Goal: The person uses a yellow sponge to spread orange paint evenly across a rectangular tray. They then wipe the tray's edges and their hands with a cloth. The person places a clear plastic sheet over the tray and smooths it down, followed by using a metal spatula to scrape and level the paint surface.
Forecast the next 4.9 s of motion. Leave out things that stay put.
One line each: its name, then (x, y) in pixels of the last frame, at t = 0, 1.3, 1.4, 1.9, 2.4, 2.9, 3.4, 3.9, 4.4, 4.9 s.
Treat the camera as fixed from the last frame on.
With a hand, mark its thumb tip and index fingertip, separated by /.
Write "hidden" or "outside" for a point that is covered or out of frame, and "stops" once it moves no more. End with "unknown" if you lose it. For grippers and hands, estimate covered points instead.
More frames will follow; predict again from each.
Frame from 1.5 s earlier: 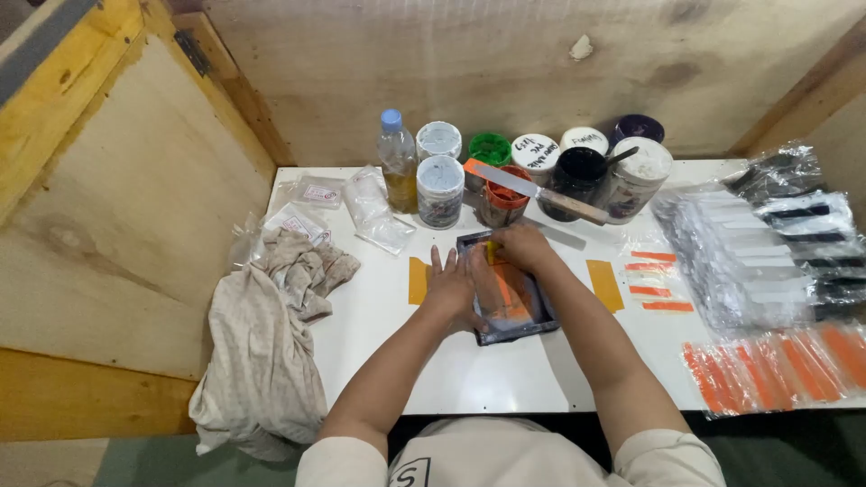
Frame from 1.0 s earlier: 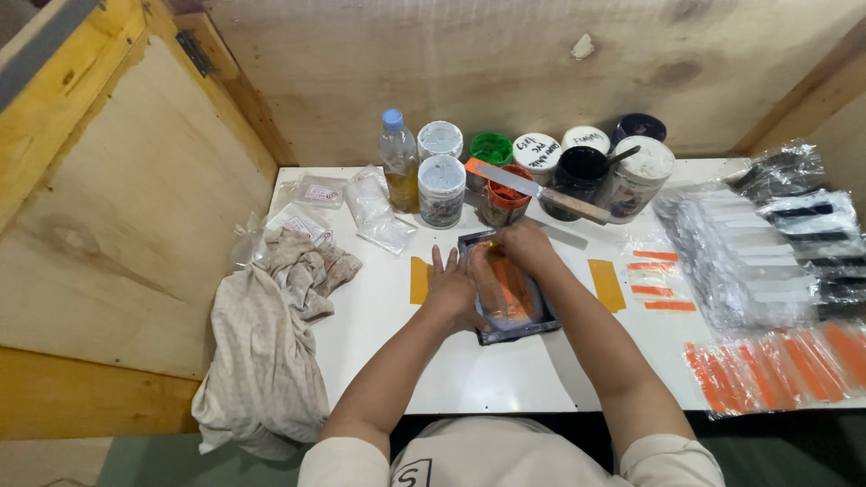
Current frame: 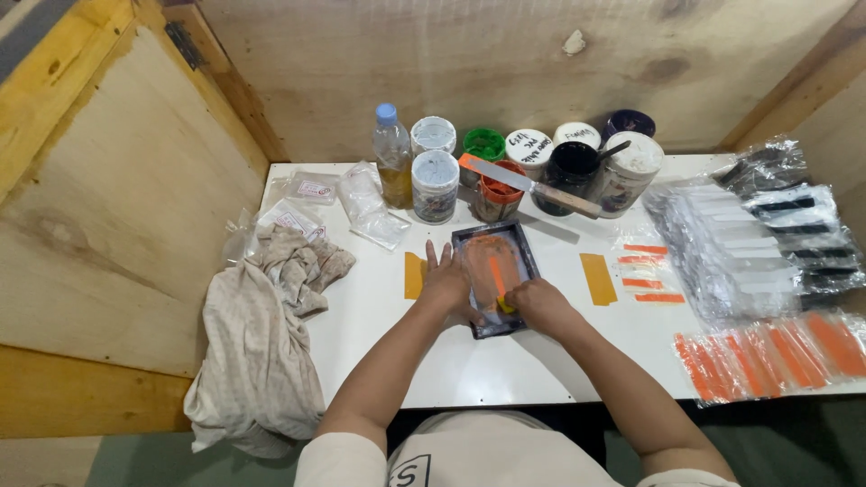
yellow sponge squeegee: (505, 304) (493, 268) (495, 274) (507, 298) (503, 297) (490, 255) (487, 237) (489, 256) (502, 292) (511, 308)
right hand: (517, 310)/(512, 307) (502, 278)/(495, 270) (506, 293)/(499, 282) (507, 313)/(508, 299) (508, 298)/(499, 290) (493, 256)/(488, 245) (491, 242)/(488, 237) (500, 260)/(487, 254) (506, 309)/(506, 299) (522, 310)/(510, 307)

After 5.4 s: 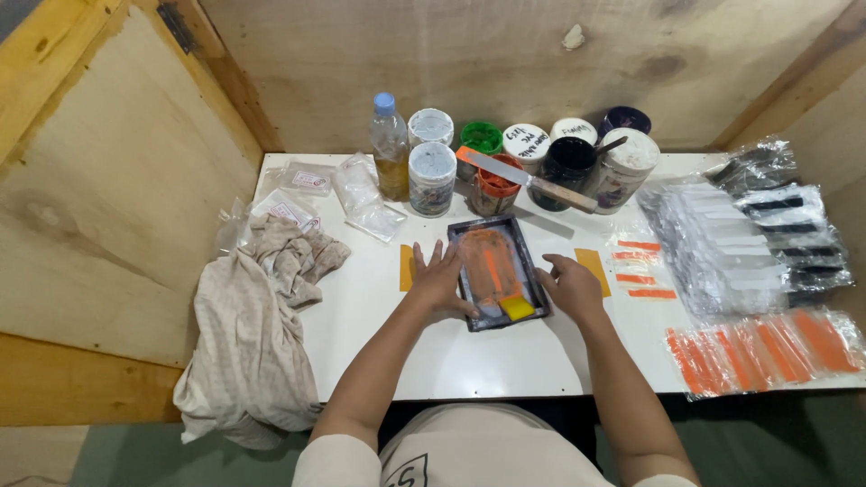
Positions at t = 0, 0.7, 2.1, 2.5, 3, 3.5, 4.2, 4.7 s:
dark rectangular screen tray with orange paint: (498, 272) (501, 272) (502, 273) (501, 273) (502, 274) (502, 270) (564, 273) (488, 274)
left hand: (485, 316)/(463, 247) (458, 285)/(456, 266) (459, 290)/(449, 253) (460, 291)/(450, 255) (460, 292)/(450, 255) (459, 291)/(448, 255) (459, 292)/(452, 254) (410, 258)/(403, 242)
right hand: (538, 270)/(545, 258) (528, 281)/(540, 266) (534, 282)/(537, 269) (535, 282)/(537, 269) (534, 281)/(534, 269) (537, 280)/(536, 268) (602, 290)/(603, 277) (530, 279)/(528, 264)

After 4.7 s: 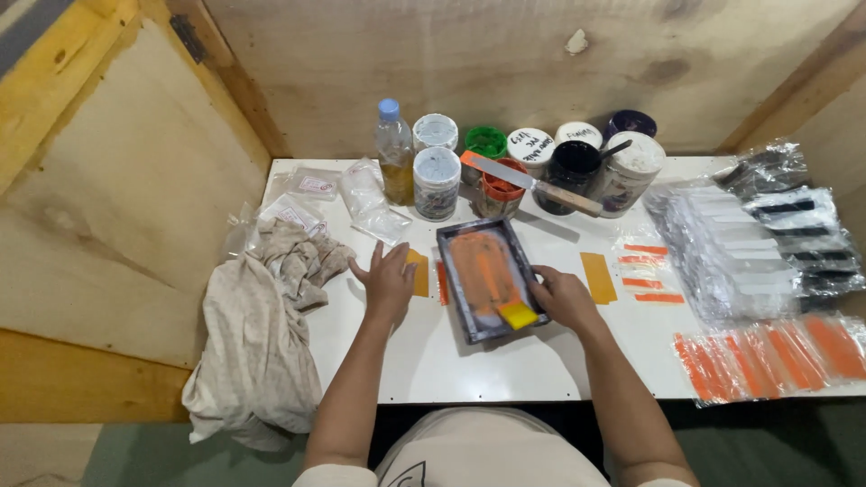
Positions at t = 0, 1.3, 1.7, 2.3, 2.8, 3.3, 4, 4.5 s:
dark rectangular screen tray with orange paint: (491, 279) (355, 278) stops
clear plastic sheet with orange stripes: (444, 283) (444, 283) (473, 263) (520, 252) (586, 255) (632, 263) (656, 237) (647, 241)
left hand: (413, 263)/(407, 247) (426, 277)/(425, 262) (438, 274)/(439, 261) (464, 275)/(465, 262) (530, 298)/(533, 294) (581, 252)/(612, 270) (619, 209)/(609, 212) (621, 216)/(598, 218)
right hand: (533, 284)/(532, 269) (504, 241)/(502, 230) (504, 250)/(504, 246) (556, 256)/(555, 252) (621, 271)/(620, 265) (658, 302)/(659, 297) (664, 286)/(669, 278) (661, 285)/(665, 282)

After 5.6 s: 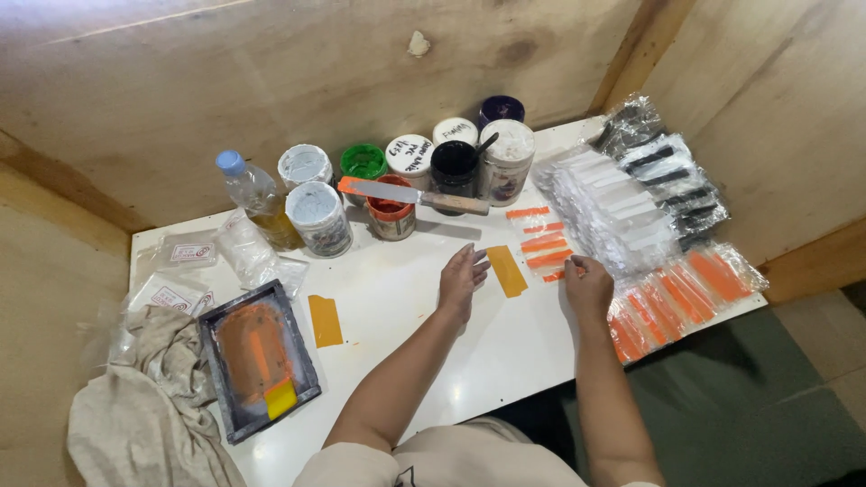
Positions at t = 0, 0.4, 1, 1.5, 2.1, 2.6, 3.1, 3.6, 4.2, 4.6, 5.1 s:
dark rectangular screen tray with orange paint: (258, 360) (258, 360) (258, 360) (252, 355) (311, 316) (316, 315) (312, 315) (303, 337) (312, 333) (320, 327) (323, 325)
stained beige cloth: (149, 410) (149, 410) (149, 410) (149, 410) (149, 410) (139, 447) (189, 460) (189, 473) (189, 474) (197, 462) (213, 463)
left hand: (471, 250)/(469, 245) (417, 298)/(415, 278) (189, 399)/(186, 387) (214, 397)/(208, 388) (255, 352)/(251, 341) (161, 347)/(151, 349) (220, 330)/(212, 320) (217, 319)/(235, 294) (224, 319)/(231, 297) (246, 330)/(269, 304) (239, 349)/(301, 306)
right hand: (568, 263)/(572, 259) (536, 254)/(542, 246) (319, 340)/(324, 320) (302, 360)/(310, 340) (360, 307)/(360, 294) (367, 303)/(363, 291) (366, 304)/(362, 290) (363, 316)/(349, 288) (364, 309)/(353, 288) (373, 304)/(362, 284) (374, 300)/(367, 280)

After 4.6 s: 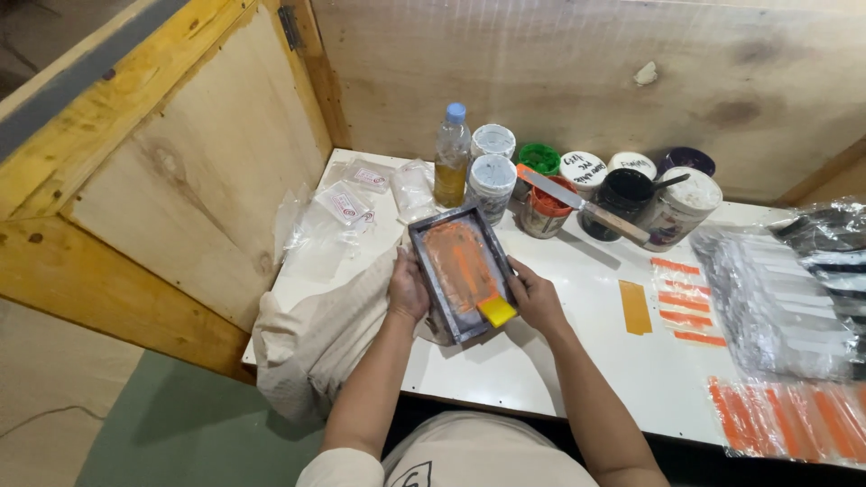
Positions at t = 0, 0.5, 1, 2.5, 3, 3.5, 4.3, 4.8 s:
dark rectangular screen tray with orange paint: (463, 273) (464, 274) (476, 265) (492, 281) (498, 272) (489, 274) (490, 273) (481, 284)
stained beige cloth: (325, 331) (340, 337) (356, 342) (359, 334) stops
left hand: (402, 249)/(425, 239) (398, 259)/(451, 251) (419, 262)/(485, 282) (372, 254)/(436, 242) (407, 268)/(456, 277) (414, 251)/(470, 242) (470, 260)/(473, 255) (479, 262)/(480, 252)
right hand: (513, 277)/(509, 257) (514, 275)/(511, 257) (524, 273)/(521, 253) (540, 286)/(537, 264) (545, 281)/(542, 260) (537, 283)/(535, 260) (538, 280)/(536, 257) (531, 284)/(527, 260)

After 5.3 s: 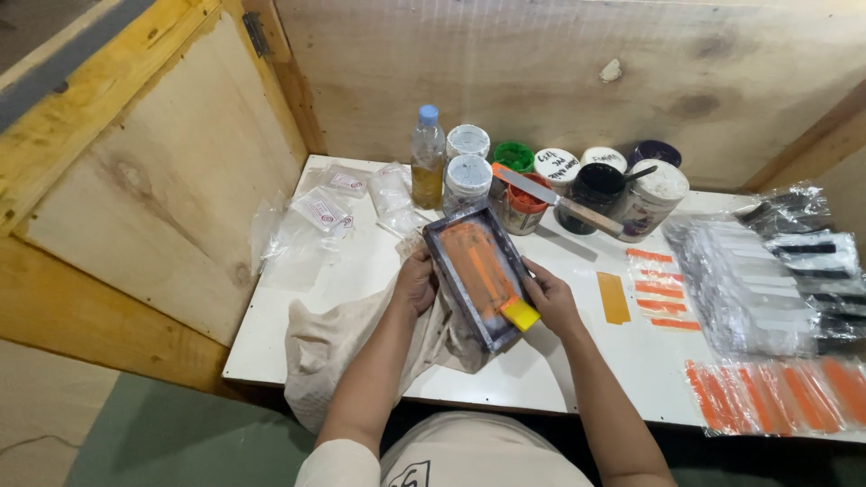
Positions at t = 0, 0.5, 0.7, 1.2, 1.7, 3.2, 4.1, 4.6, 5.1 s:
dark rectangular screen tray with orange paint: (482, 276) (480, 273) (481, 274) (489, 267) (498, 255) (511, 255) (506, 260) (515, 259) (514, 254)
stained beige cloth: (352, 344) (360, 339) (360, 340) (366, 341) (370, 334) (378, 334) (376, 334) (375, 336) (383, 337)
left hand: (446, 257)/(443, 247) (451, 245)/(460, 246) (444, 242)/(455, 241) (479, 239)/(493, 248) (496, 253)/(496, 256) (491, 244)/(490, 240) (476, 233)/(477, 225) (484, 225)/(486, 221) (498, 251)/(500, 246)
right hand: (528, 280)/(523, 259) (525, 285)/(522, 267) (521, 285)/(517, 268) (527, 279)/(522, 264) (531, 273)/(526, 259) (536, 280)/(533, 265) (533, 283)/(530, 268) (538, 282)/(534, 269) (544, 272)/(543, 257)

